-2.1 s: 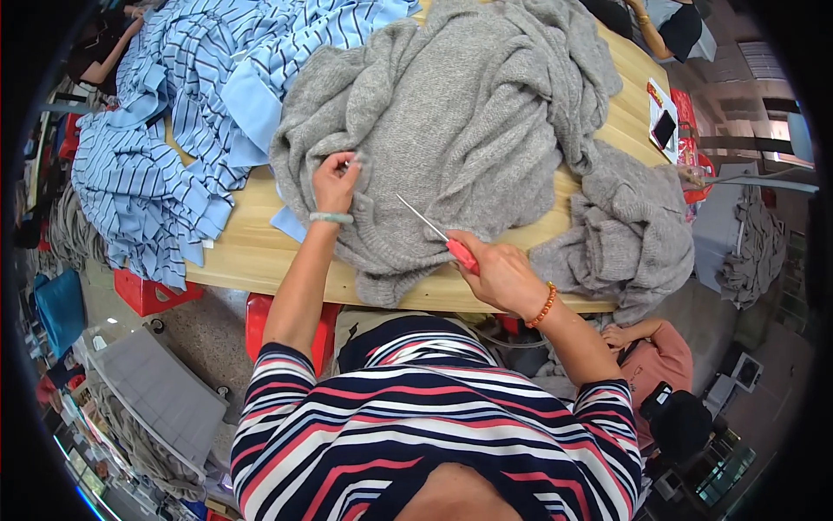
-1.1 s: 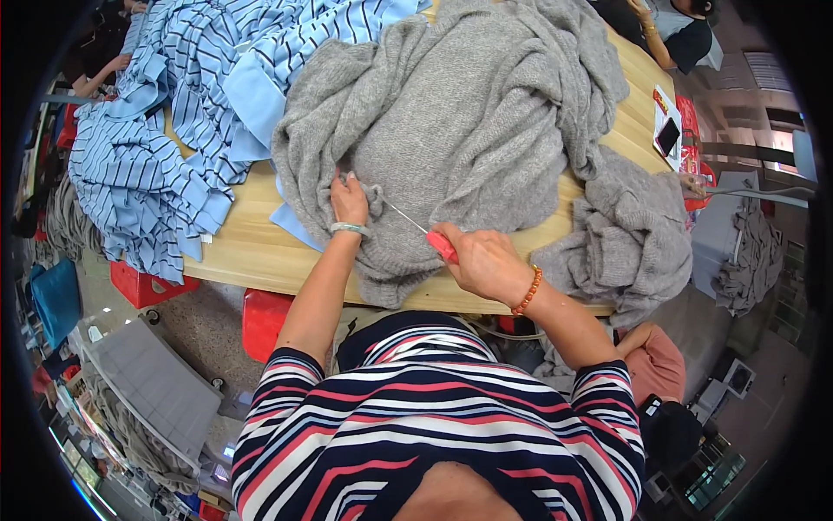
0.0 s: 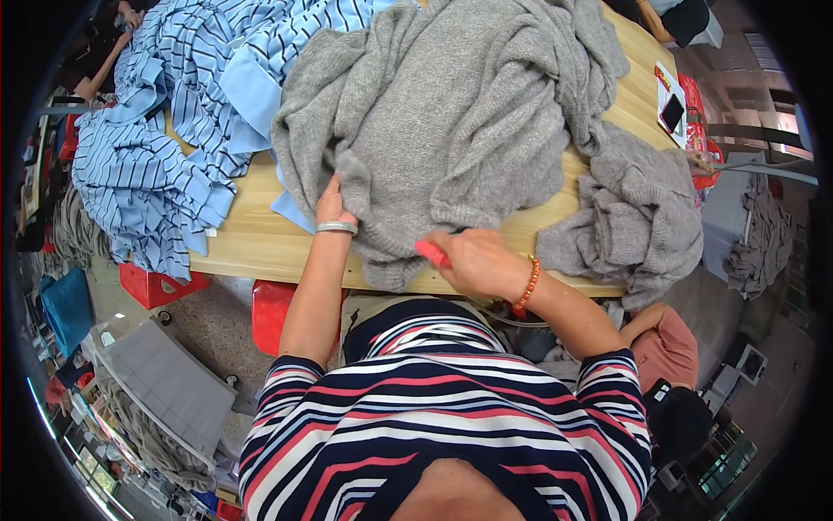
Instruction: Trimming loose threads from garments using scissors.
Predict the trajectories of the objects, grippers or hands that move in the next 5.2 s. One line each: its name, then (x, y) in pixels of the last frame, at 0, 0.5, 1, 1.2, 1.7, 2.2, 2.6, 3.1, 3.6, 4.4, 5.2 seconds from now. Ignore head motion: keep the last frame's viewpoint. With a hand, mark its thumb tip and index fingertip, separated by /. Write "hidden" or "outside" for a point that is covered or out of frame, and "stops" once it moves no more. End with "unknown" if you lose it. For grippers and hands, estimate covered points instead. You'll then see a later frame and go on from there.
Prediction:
red-handled scissors: (424, 249) (430, 261) (472, 199) (478, 251) (597, 298) (435, 268) (667, 310) (613, 283) (592, 241) (577, 243) (505, 226)
gray knit cardigan: (416, 137) (415, 133) (409, 129) (405, 127) (386, 145) (228, 149) (611, 175) (616, 189) stops
gray knit cardigan: hidden hidden hidden hidden (633, 80) (633, 80) (603, 71) (577, 64) (585, 30) (509, 46) (489, 85)
left hand: (339, 167)/(348, 159) (370, 184)/(374, 173) (386, 264)/(402, 236) (400, 257)/(413, 247) (304, 227)/(362, 203) unknown
right hand: (437, 259)/(441, 249) (448, 267)/(445, 248) (474, 225)/(486, 192) (470, 267)/(475, 226) (571, 324)/(600, 262) (438, 286)/(433, 270) (660, 312)/(665, 304) (600, 294)/(613, 276) (582, 256)/(595, 238) (565, 255)/(578, 236) (507, 247)/(511, 223)

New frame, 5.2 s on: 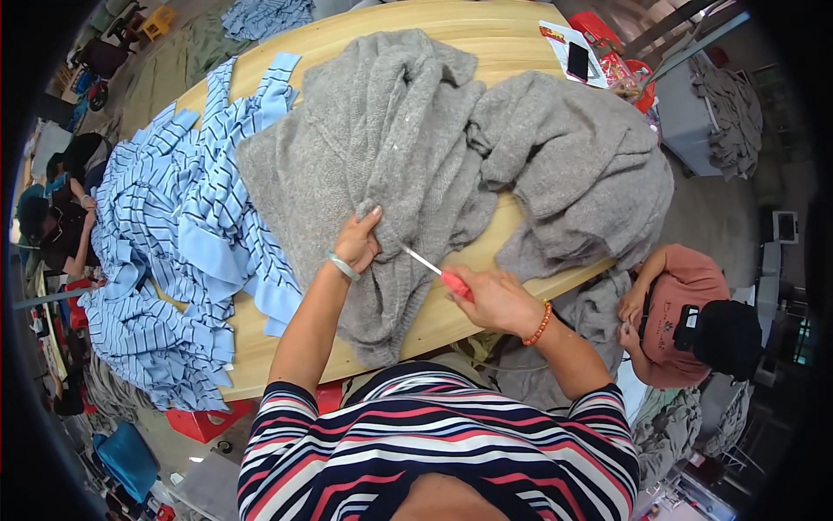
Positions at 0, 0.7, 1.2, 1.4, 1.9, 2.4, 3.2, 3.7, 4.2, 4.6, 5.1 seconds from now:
red-handled scissors: (444, 276) (442, 245) (461, 220) (458, 215) (454, 200) (467, 176) (457, 176) (460, 253) (474, 272) (490, 243) (528, 217)
gray knit cardigan: (371, 163) (371, 143) (378, 133) (386, 126) (391, 121) (394, 123) (392, 124) (379, 141) (377, 156) (379, 161) (399, 211)
left hand: (379, 207)/(388, 201) (379, 184)/(375, 164) (403, 146)/(394, 137) (404, 154)/(398, 158) (397, 150)/(399, 149) (414, 121)/(411, 121) (405, 130)/(407, 130) (389, 199)/(391, 184) (403, 242)/(417, 222) (381, 234)/(389, 212) (498, 310)/(522, 294)
right hand: (453, 293)/(450, 269) (451, 268)/(448, 240) (462, 242)/(464, 216) (463, 234)/(466, 213) (457, 226)/(460, 207) (471, 198)/(475, 182) (460, 198)/(463, 186) (469, 275)/(468, 259) (477, 294)/(478, 268) (486, 263)/(499, 261) (506, 263)/(509, 254)

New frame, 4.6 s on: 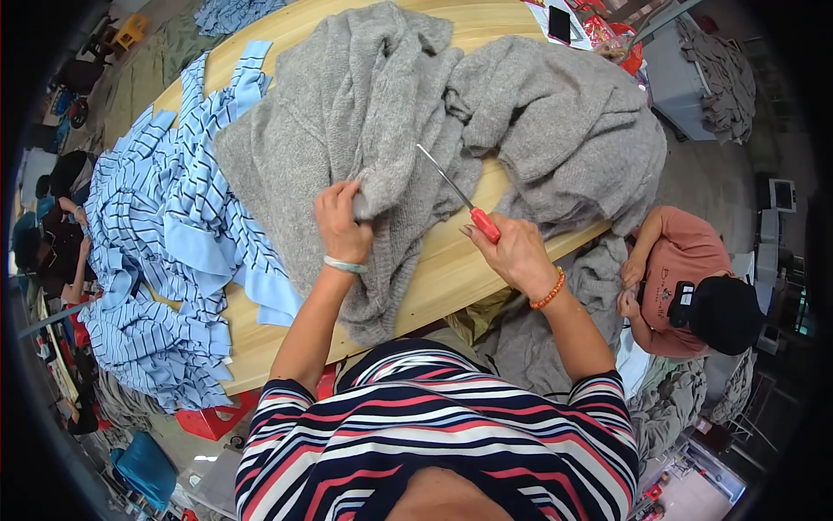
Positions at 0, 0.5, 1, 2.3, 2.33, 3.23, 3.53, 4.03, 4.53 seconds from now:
red-handled scissors: (474, 211) (509, 181) hidden (435, 237) (434, 237) (415, 247) (413, 263) (438, 259) (426, 290)
gray knit cardigan: (349, 137) (362, 171) (446, 170) (349, 145) (348, 146) (353, 144) (353, 139) (348, 150) (352, 159)
left hand: (361, 211)/(367, 188) (485, 281)/(507, 262) (368, 328)/(382, 309) (338, 233)/(337, 223) (335, 218)/(332, 211) (350, 200)/(355, 202) (344, 199)/(347, 191) (348, 223)/(351, 213) (318, 215)/(337, 206)
right hand: (470, 232)/(484, 230) (489, 230)/(491, 221) (750, 124)/(735, 94) (457, 254)/(457, 243) (456, 254)/(456, 243) (443, 272)/(446, 252) (441, 288)/(443, 265) (458, 287)/(461, 265) (456, 310)/(454, 289)

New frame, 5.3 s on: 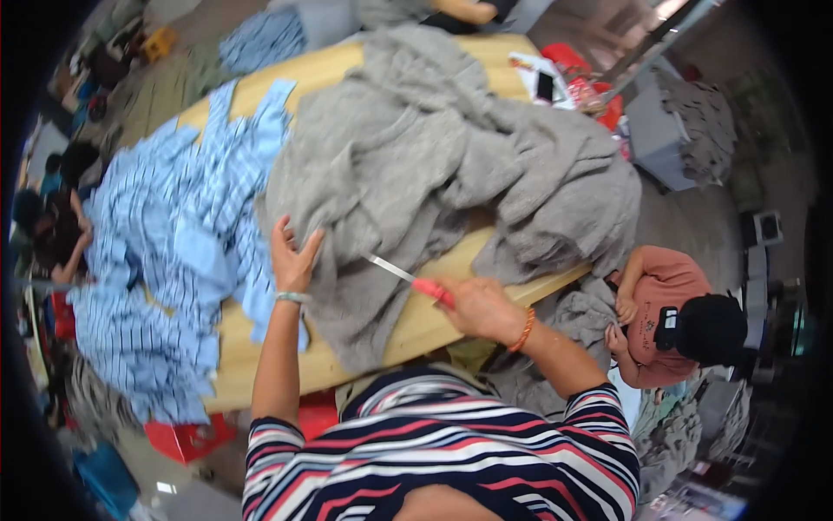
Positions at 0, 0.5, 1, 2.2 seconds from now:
red-handled scissors: (418, 283) (407, 252) hidden (533, 222)
gray knit cardigan: (362, 176) (378, 168) (418, 213) (538, 166)
left hand: (319, 236)/(295, 220) (326, 219)/(327, 228) (389, 368)/(402, 357) (314, 202)/(313, 176)
right hand: (438, 303)/(437, 285) (425, 289)/(426, 275) (405, 284)/(402, 266) (538, 243)/(542, 212)

